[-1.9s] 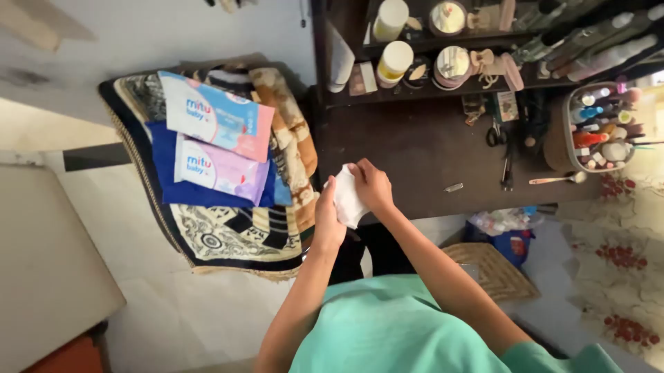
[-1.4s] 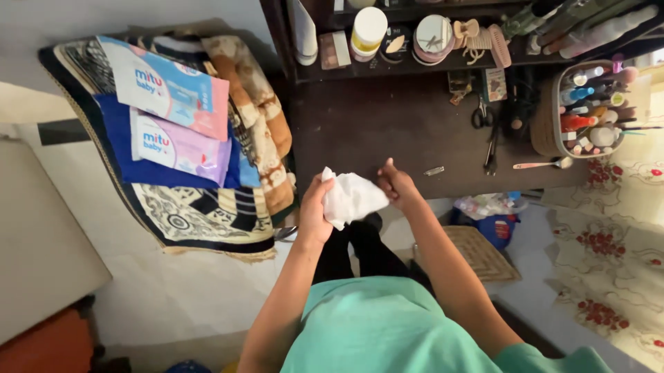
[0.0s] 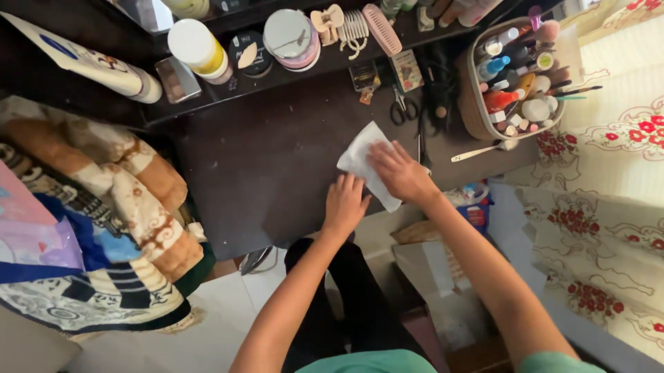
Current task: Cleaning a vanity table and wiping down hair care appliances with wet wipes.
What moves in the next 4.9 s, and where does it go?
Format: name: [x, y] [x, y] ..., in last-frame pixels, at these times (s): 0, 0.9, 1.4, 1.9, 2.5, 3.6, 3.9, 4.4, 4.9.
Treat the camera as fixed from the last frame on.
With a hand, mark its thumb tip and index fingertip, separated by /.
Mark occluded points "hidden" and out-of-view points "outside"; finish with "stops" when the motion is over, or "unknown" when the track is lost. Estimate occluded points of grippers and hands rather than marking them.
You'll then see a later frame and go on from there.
white wet wipe: [369, 163] [348, 141] [372, 163] [369, 129] [411, 179] [305, 189] [378, 202] [300, 140] [264, 164]
silver nail clipper: hidden [290, 192] [291, 188] [291, 188] [291, 188] [262, 198] [261, 204] [242, 233] [239, 231]
black-handled scissors: [402, 106] [402, 106] [402, 106] [403, 112] [399, 124] stops
left hand: [372, 200]/[362, 184] [292, 196]/[285, 189] [359, 207]/[354, 194] [358, 183]/[357, 181] [369, 227]/[367, 225] [262, 206]/[255, 204] [260, 214]/[254, 214] [238, 245]/[235, 243] [231, 242]/[229, 241]
right hand: [382, 172]/[371, 152] [345, 160]/[349, 127] [354, 171]/[358, 142] [348, 116]/[363, 85] [389, 174]/[399, 143] [287, 183]/[297, 153] [356, 199]/[366, 171] [274, 120]/[282, 107] [234, 157]/[237, 134]

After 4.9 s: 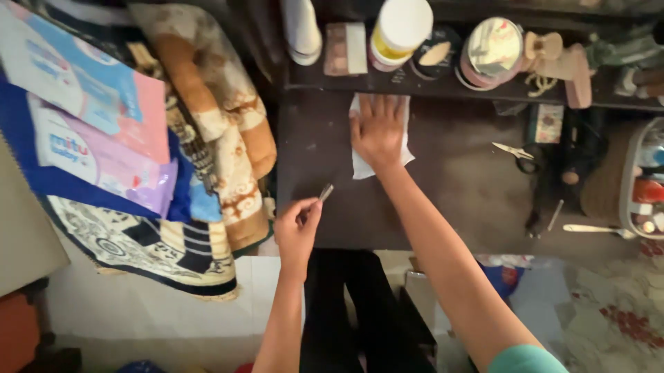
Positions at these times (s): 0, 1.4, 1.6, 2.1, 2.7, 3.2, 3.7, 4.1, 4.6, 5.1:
white wet wipe: [380, 135] [427, 128] [422, 125] [427, 151] [318, 138] [306, 138] [297, 145] [407, 163] [407, 165] [404, 168]
silver nail clipper: [325, 194] [460, 135] stops
small white box with red logo: hidden hidden hidden [322, 86] [259, 189] [234, 205] [245, 204] [323, 110] [331, 83] [328, 81]
left hand: [319, 203]/[315, 201] [369, 64]/[309, 57] [366, 48]/[325, 38] [347, 89]/[305, 76] [283, 208]/[262, 204] [255, 226]/[234, 217] [265, 225]/[240, 217] [337, 133]/[314, 125] [348, 105]/[319, 92] [351, 74]/[341, 80]
right hand: [353, 113]/[366, 90] [397, 132]/[421, 98] [390, 143]/[409, 110] [396, 146]/[416, 115] [288, 116]/[294, 97] [283, 139]/[284, 104] [268, 145]/[257, 116] [385, 160]/[397, 128] stops

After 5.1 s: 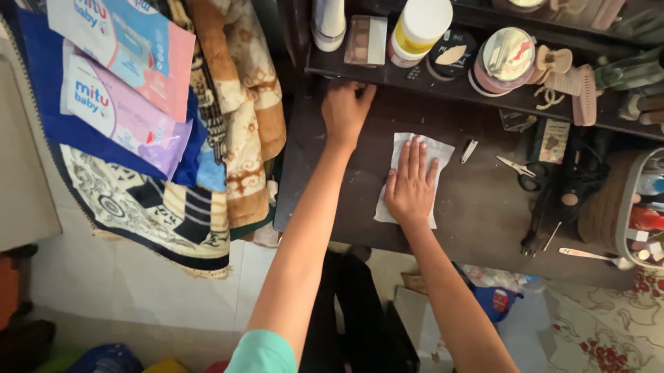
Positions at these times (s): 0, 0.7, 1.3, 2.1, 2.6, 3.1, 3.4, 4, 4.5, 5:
white wet wipe: [414, 177] [329, 176] [301, 207] [469, 239] [325, 198] [504, 227] [437, 200] [375, 167] [387, 241] [374, 182]
left hand: [373, 81]/[362, 85] [263, 250]/[265, 245] [256, 258]/[257, 249] [282, 221]/[284, 212] [318, 220]/[312, 205] [362, 176]/[339, 147] [358, 182]/[340, 150] [344, 180]/[329, 151] [324, 196]/[331, 180] [384, 362]/[351, 315]
right hand: [394, 170]/[411, 141] [306, 175]/[320, 143] [275, 209]/[285, 177] [446, 232]/[472, 209] [306, 205]/[311, 174] [478, 215]/[505, 193] [408, 200]/[423, 169] [350, 169]/[355, 134] [405, 229]/[391, 205] [421, 157]/[382, 136]

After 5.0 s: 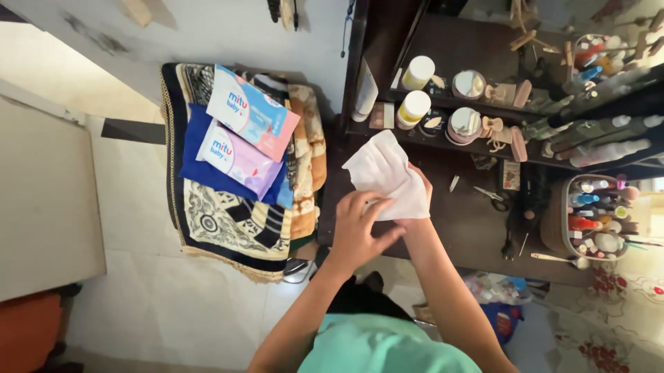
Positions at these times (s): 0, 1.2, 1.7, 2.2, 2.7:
white wet wipe: [388, 176] [365, 82] outside [399, 7] hidden
left hand: [402, 228]/[391, 200] [320, 181]/[322, 179] [347, 152]/[349, 148] [350, 89]/[363, 87] [343, 112]/[360, 113]
right hand: [410, 163]/[392, 153] [355, 109]/[349, 87] [374, 24]/outside [370, 74]/[375, 42] [366, 146]/[364, 131]

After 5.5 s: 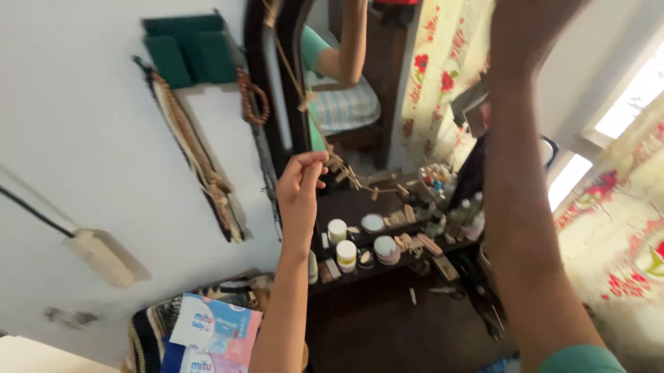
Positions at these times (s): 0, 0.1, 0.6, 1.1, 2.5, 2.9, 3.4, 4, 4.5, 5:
white wet wipe: hidden [503, 49] [400, 295] [604, 268] [581, 229] [565, 221] [565, 203] [557, 258] [564, 185] [554, 189]
left hand: [316, 162]/[323, 156] [319, 173]/[327, 167] [385, 267]/[390, 264] [484, 278]/[488, 275] [545, 234]/[547, 235] [550, 234]/[558, 240] [533, 234]/[547, 233] [554, 263]/[546, 253] [568, 197]/[573, 189] [543, 192]/[545, 187]

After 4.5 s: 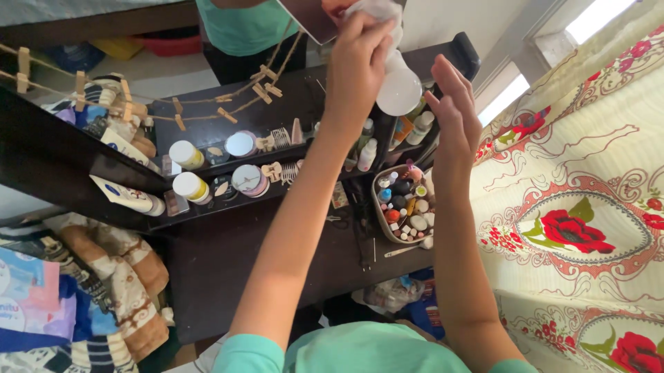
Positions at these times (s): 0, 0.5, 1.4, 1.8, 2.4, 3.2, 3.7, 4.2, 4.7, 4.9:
white wet wipe: [378, 16] [399, 19] [366, 50] [379, 45] [407, 32] [383, 49] [391, 71] [381, 55] [396, 67] [396, 83]
left hand: [388, 35]/[392, 19] [386, 30]/[386, 19] [374, 63]/[374, 56] [387, 80]/[397, 80] [372, 56]/[375, 66] [372, 62]/[385, 63] [373, 59]/[386, 62] [355, 65]/[371, 63] [397, 82]/[393, 59] [381, 75]/[382, 67]
right hand: [448, 100]/[443, 59] [432, 40]/[420, 12] [448, 70]/[439, 49] [410, 74]/[405, 53] [408, 42]/[408, 32] [413, 71]/[396, 57] [403, 82]/[396, 67] [380, 100]/[380, 93] [413, 96]/[415, 59] [409, 97]/[420, 61]

